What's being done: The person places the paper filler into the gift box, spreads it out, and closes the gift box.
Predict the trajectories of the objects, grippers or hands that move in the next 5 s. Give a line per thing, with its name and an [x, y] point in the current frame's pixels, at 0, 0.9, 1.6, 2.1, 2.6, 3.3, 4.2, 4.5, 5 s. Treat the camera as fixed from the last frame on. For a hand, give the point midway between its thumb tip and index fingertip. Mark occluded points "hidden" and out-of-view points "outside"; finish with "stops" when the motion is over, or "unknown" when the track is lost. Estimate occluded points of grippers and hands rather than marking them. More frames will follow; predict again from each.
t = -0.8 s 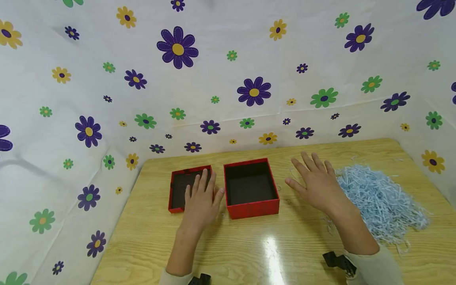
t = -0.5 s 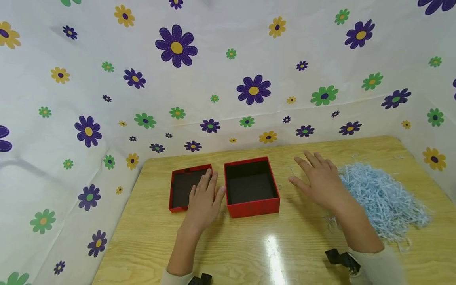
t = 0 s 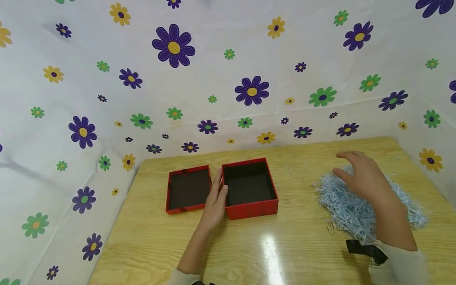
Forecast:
clump of light blue shredded paper: hidden [361, 174] [356, 162] [347, 140] [320, 121] [260, 100] [243, 166] [241, 178] [249, 185]
right hand: [332, 162] [362, 161] [362, 142] [352, 116] [317, 95] [257, 65] [235, 147] [235, 163] [246, 158]

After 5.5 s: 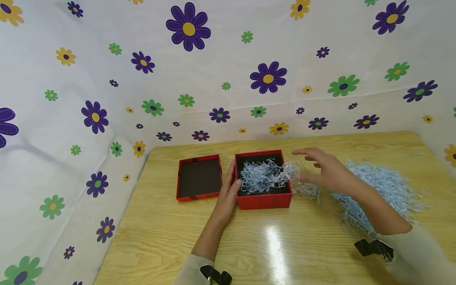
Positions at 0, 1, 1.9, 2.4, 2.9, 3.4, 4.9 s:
clump of light blue shredded paper: [262, 176] [269, 171] [253, 156] [254, 180] [252, 182] [259, 180] [259, 180]
right hand: [293, 163] [293, 138] [252, 118] [252, 168] [251, 175] [271, 161] [350, 164]

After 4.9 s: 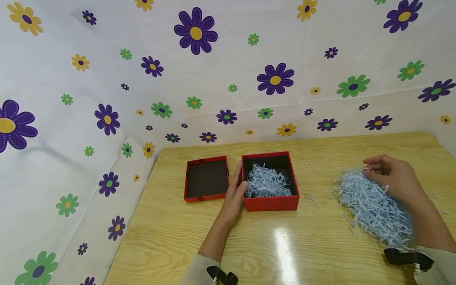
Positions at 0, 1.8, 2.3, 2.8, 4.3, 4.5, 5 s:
clump of light blue shredded paper: [365, 174] [378, 72] [322, 85] [270, 98] [271, 169] [272, 172] hidden
right hand: [361, 167] [382, 39] unknown

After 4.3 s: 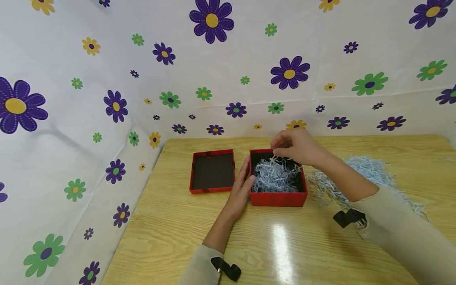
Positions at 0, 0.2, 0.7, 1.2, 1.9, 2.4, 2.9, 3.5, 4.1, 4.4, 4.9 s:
clump of light blue shredded paper: [271, 178] [271, 178] [265, 179] [265, 181] [260, 177] [264, 180] [270, 177] stops
clump of light blue shredded paper: hidden hidden hidden hidden hidden hidden hidden hidden [365, 166] [368, 158] [375, 139]
right hand: [272, 151] [275, 157] [269, 172] [260, 165] [263, 180] [264, 174] [318, 147] [363, 153] [362, 155] [374, 143] [389, 117]

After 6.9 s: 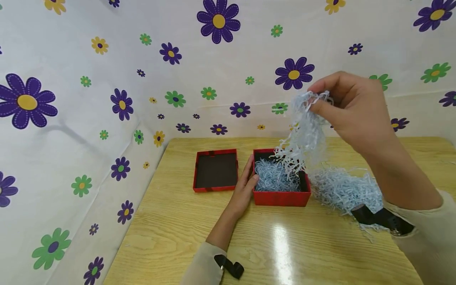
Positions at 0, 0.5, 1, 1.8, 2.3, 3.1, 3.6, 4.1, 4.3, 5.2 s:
clump of light blue shredded paper: [303, 133] [297, 165] [292, 170] [288, 178] [286, 183] [286, 175] stops
heap of light blue shredded paper: [349, 192] [349, 192] [349, 192] [349, 192] [349, 192] [349, 192] [349, 192] [361, 199] [360, 195] [351, 143]
right hand: [309, 99] [297, 143] [291, 153] [280, 164] [271, 175] [287, 161] [333, 164] [335, 181] [340, 174] [362, 113]

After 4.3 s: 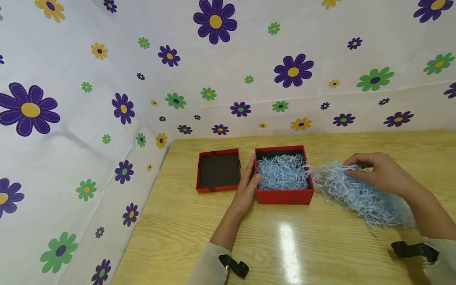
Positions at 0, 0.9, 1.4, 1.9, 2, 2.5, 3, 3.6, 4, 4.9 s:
heap of light blue shredded paper: [360, 192] [347, 140] [321, 124] [291, 125] [289, 133] [284, 163] [282, 170] [282, 170] [281, 174] [280, 175]
right hand: [343, 170] [363, 108] [336, 85] [307, 88] [304, 97] [290, 142] [284, 159] [288, 152] [267, 168] [266, 179]

